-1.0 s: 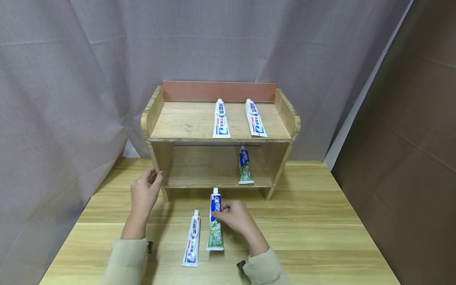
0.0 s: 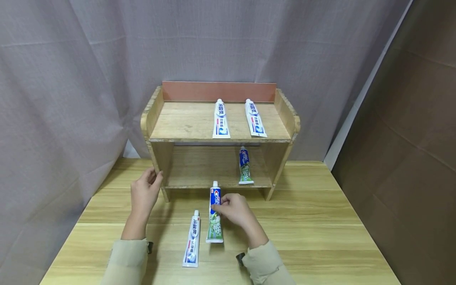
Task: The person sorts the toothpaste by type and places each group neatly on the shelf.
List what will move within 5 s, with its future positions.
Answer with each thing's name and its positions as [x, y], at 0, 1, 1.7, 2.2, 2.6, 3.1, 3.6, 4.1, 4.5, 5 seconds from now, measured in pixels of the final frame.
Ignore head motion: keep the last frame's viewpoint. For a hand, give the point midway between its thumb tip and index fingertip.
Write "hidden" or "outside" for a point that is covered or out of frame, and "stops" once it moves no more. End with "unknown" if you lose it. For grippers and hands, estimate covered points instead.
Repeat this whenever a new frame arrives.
blue and green toothpaste tube: [215, 213] [215, 206] [214, 203] [214, 197] [214, 193] [215, 184] [216, 176] [217, 172] stops
right hand: [223, 207] [223, 201] [221, 197] [222, 191] [222, 188] [224, 178] [224, 171] [226, 165] [226, 162] [226, 158]

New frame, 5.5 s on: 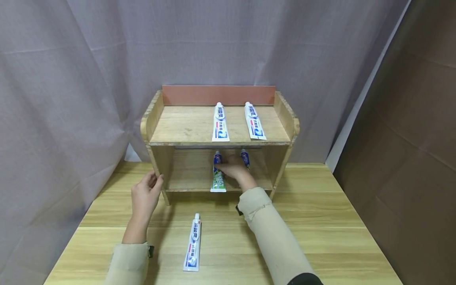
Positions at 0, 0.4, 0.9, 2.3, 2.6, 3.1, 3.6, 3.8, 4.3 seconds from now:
right hand: [226, 164] [227, 168] [228, 172] [230, 181] [230, 185] [228, 191] [223, 198] [219, 202] [208, 216]

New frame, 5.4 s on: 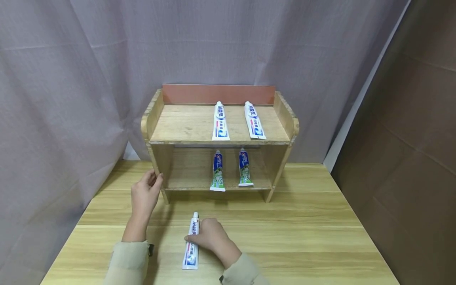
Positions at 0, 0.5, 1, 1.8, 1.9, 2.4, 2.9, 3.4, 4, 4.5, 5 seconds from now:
white toothpaste tube with blue lettering: [192, 241] [195, 243] [195, 244] [197, 243] [197, 241] [199, 235] [200, 230] [200, 225] [199, 219] [198, 214] [197, 207]
right hand: [201, 238] [202, 239] [203, 240] [204, 237] [205, 236] [206, 229] [207, 224] [207, 219] [206, 213] [205, 208] [204, 201]

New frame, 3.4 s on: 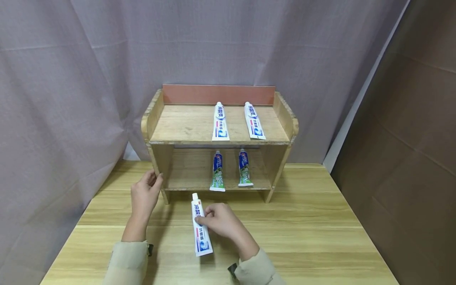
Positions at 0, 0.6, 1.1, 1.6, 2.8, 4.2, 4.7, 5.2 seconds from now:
white toothpaste tube with blue lettering: [200, 225] [198, 219] [198, 214] [197, 207] [193, 195] [187, 157] [182, 129] [183, 121]
right hand: [207, 219] [206, 213] [205, 208] [204, 201] [201, 189] [194, 152] [189, 125] [192, 119]

